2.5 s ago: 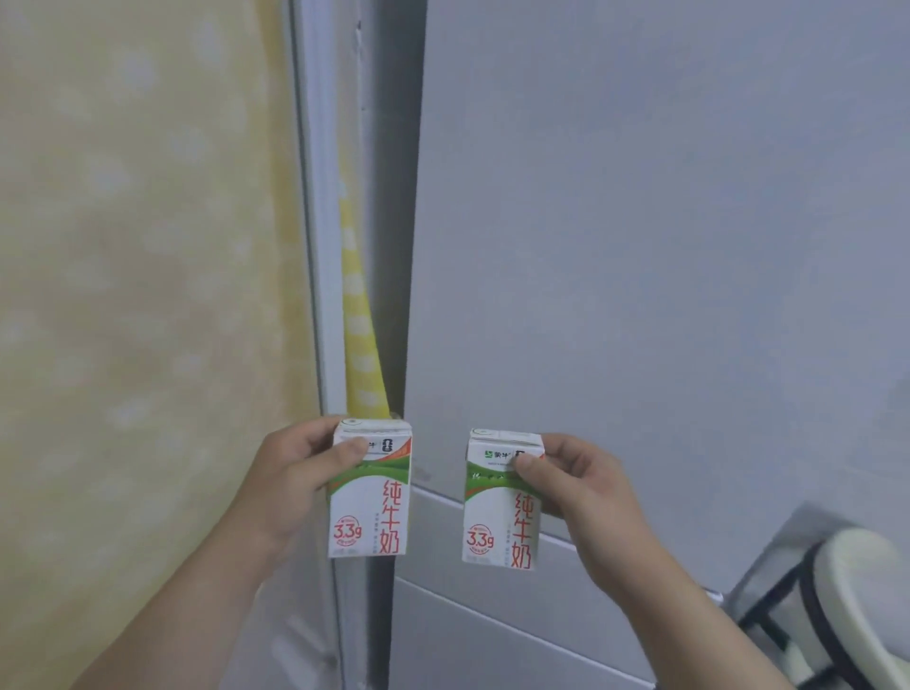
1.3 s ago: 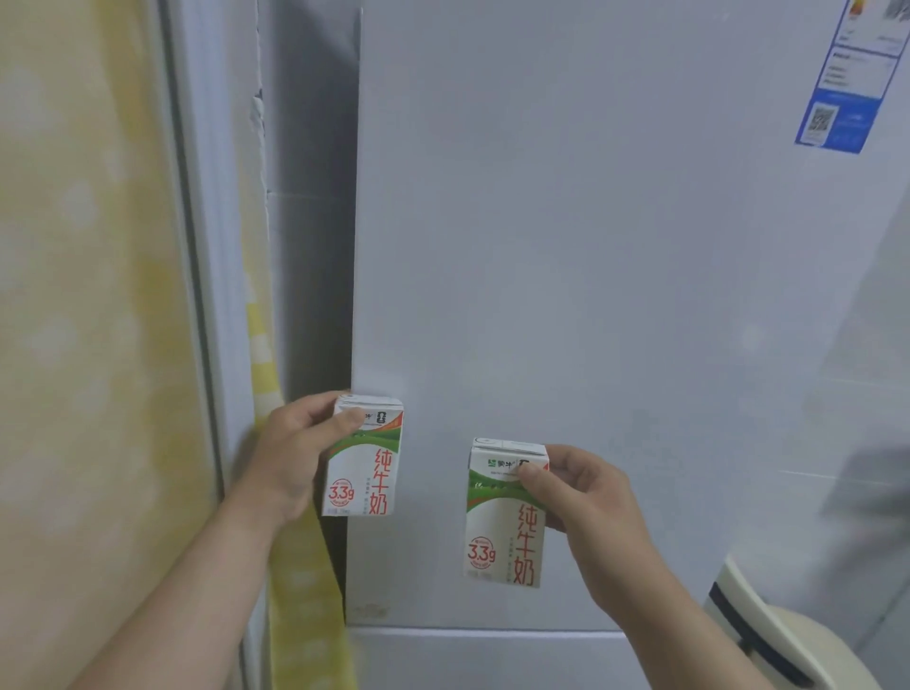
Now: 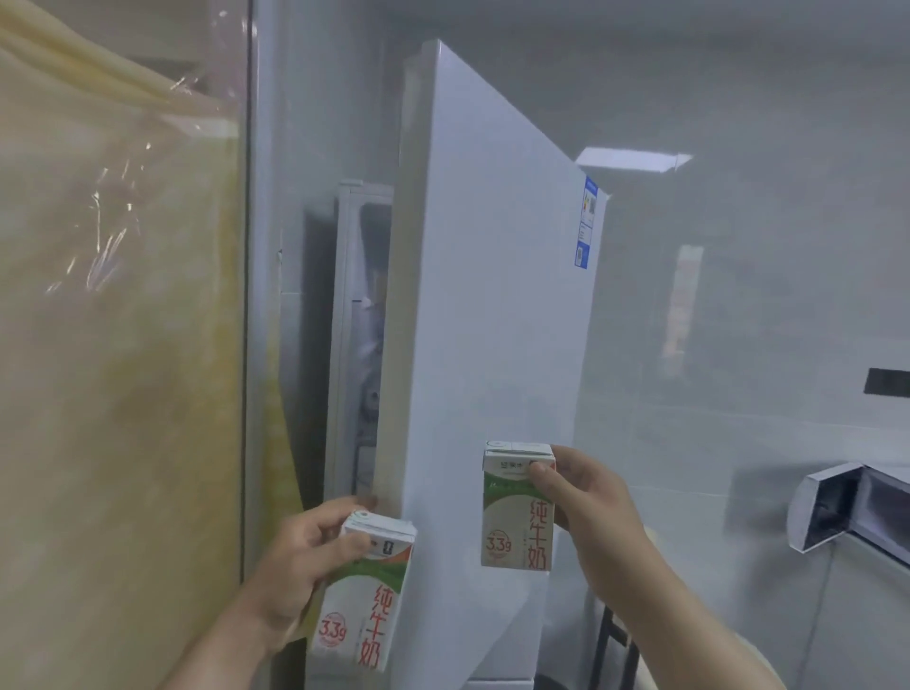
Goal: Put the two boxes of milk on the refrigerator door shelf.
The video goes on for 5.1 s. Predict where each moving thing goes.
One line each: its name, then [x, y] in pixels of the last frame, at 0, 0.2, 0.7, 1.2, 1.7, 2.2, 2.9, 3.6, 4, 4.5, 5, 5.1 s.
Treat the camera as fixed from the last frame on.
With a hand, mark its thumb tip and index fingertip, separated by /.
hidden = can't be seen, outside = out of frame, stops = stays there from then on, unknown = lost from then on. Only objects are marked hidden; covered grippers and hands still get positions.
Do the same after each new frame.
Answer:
white and green milk carton: [363, 593] [387, 591] [567, 624] [555, 603] [649, 540] [643, 521] [586, 493] [534, 428] [546, 314] [548, 301] [557, 275] [566, 261]
white and green milk carton: [518, 506] [564, 517] [733, 520] [867, 543] outside outside [794, 537] [629, 476] [624, 352] [618, 322] [614, 293] [623, 269]
white upper refrigerator door: [486, 363] [510, 364] [619, 369] [680, 405] [704, 427] [709, 429] [728, 418] stops
left hand: [382, 561]/[391, 523] [411, 563]/[425, 533] [585, 594]/[586, 592] [568, 589]/[570, 524] [650, 482]/[659, 481] [633, 461]/[643, 465] [586, 450]/[591, 453] [534, 402]/[544, 407] [549, 288]/[557, 290] [533, 279]/[567, 285] [555, 247]/[562, 258] [562, 230]/[567, 243]
right hand: [532, 469]/[516, 455] [578, 471]/[551, 443] [762, 466]/[704, 448] [876, 486]/[850, 468] outside outside [806, 485]/[805, 477] [646, 437]/[653, 426] [642, 314]/[644, 314] [627, 280]/[639, 280] [618, 252]/[630, 255] [624, 228]/[637, 234]

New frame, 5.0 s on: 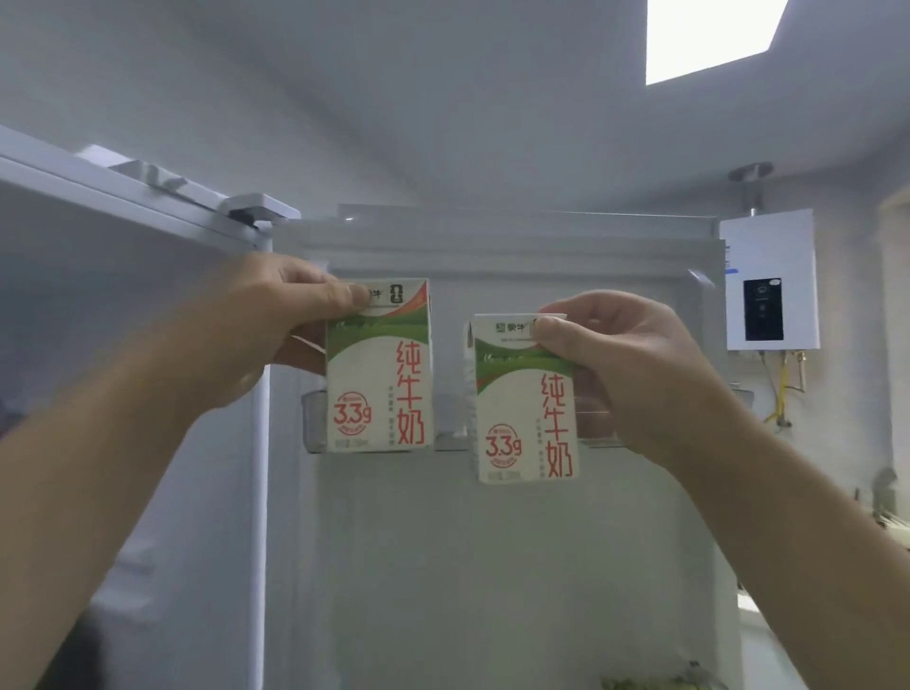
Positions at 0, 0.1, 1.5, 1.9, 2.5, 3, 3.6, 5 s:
white and green milk carton: [380, 366] [380, 332] [442, 366] [447, 366] [458, 368] [457, 371] [451, 379] [460, 377]
white and green milk carton: [523, 398] [513, 349] [515, 362] [524, 369] [529, 369] stops
left hand: [384, 301]/[374, 326] [377, 264]/[370, 294] [438, 317]/[426, 329] [441, 320]/[429, 326] [452, 318]/[437, 330] [456, 323]/[441, 342] [446, 329]/[436, 340] [445, 342]/[441, 332]
right hand: [535, 322]/[535, 328] [533, 280]/[533, 292] [520, 323]/[534, 323] [526, 328]/[533, 328] [528, 335]/[530, 334] [529, 338]/[528, 335] [524, 336]/[521, 333] [530, 349]/[523, 336]

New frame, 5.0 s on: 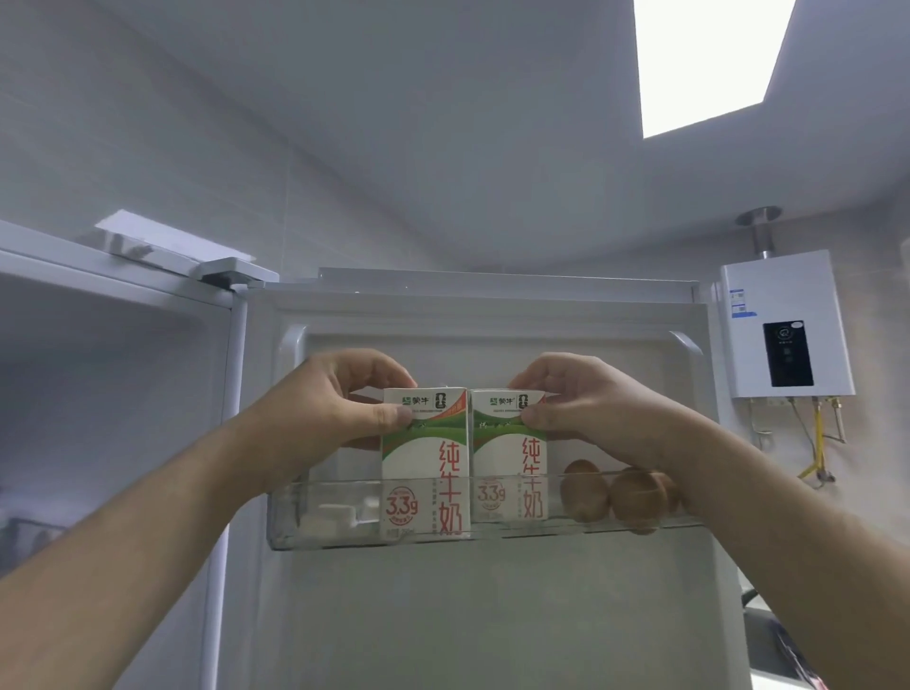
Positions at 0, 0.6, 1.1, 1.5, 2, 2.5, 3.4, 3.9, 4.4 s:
white and green milk carton: [425, 462] [442, 462] [547, 467] [547, 467] [547, 467] [547, 467] hidden hidden hidden
white and green milk carton: [509, 455] [529, 456] [598, 452] [598, 452] [598, 452] [598, 452] hidden hidden hidden
white upper refrigerator door: [491, 580] [491, 580] [491, 580] [491, 580] [491, 580] [564, 635] outside outside outside
left hand: [414, 416]/[414, 402] [433, 415]/[430, 370] [510, 487]/[525, 443] [605, 609]/[615, 500] [635, 612]/[588, 493] outside/[641, 487] unknown
right hand: [520, 417]/[512, 401] [534, 405]/[521, 366] [710, 448]/[693, 437] [779, 471]/[717, 424] [778, 481]/[747, 456] [857, 548]/[853, 513] outside/[763, 648] outside outside

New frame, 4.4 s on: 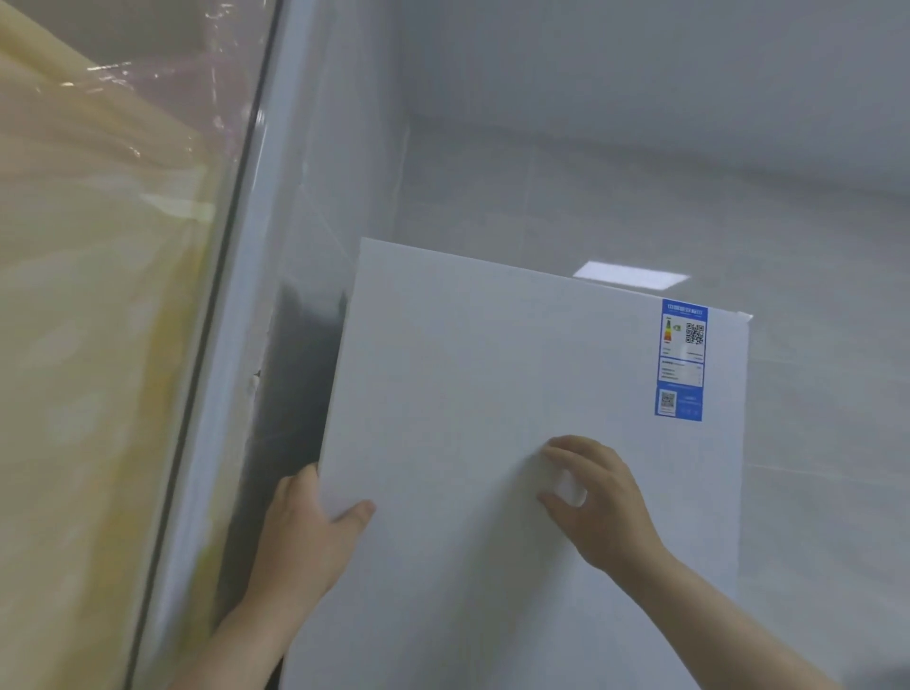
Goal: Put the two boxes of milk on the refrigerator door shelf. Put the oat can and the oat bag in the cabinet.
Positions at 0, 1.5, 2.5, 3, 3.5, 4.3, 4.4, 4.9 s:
white upper refrigerator door: [526, 505] [636, 566] hidden hidden hidden hidden hidden hidden
left hand: [370, 500]/[341, 477] outside unknown
right hand: [539, 499]/[540, 456] outside unknown

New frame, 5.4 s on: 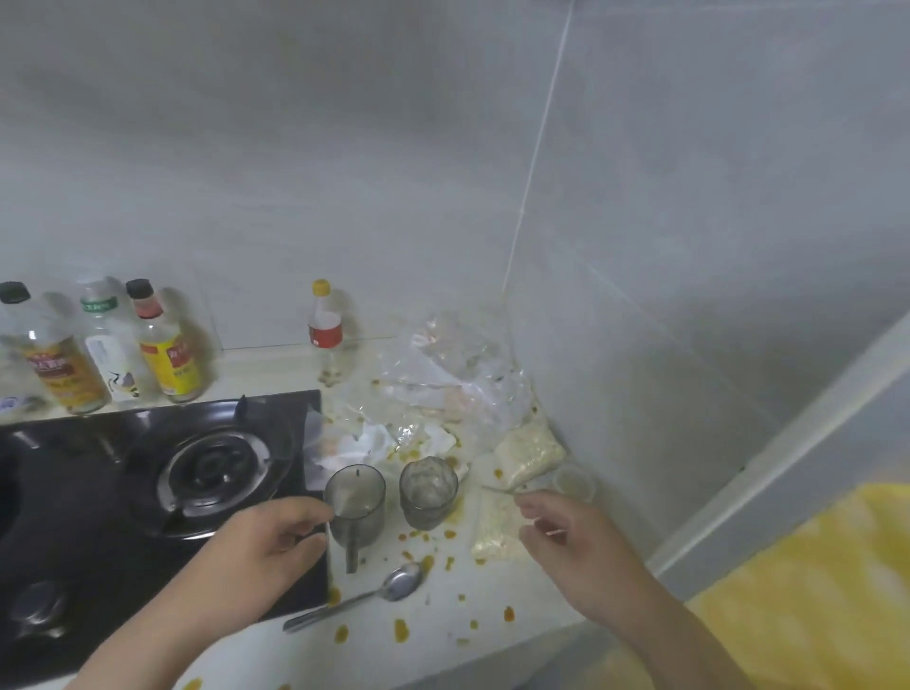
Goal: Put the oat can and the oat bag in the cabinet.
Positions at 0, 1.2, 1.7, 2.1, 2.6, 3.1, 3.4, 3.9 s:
clear jar of oats: [572, 487] [572, 487] [562, 485] [561, 474] [519, 452] [463, 415] [400, 343] outside
left hand: [323, 546]/[353, 520] [473, 516]/[492, 489] [474, 517]/[491, 487] [534, 506]/[528, 477] [548, 484]/[526, 433] [503, 433]/[483, 381] [471, 389]/[418, 334] outside
right hand: [520, 527]/[509, 501] [570, 491]/[566, 459] [563, 494]/[563, 462] [569, 471]/[565, 428] [528, 444]/[540, 423] [553, 381]/[529, 346] [545, 303]/[526, 253] unknown

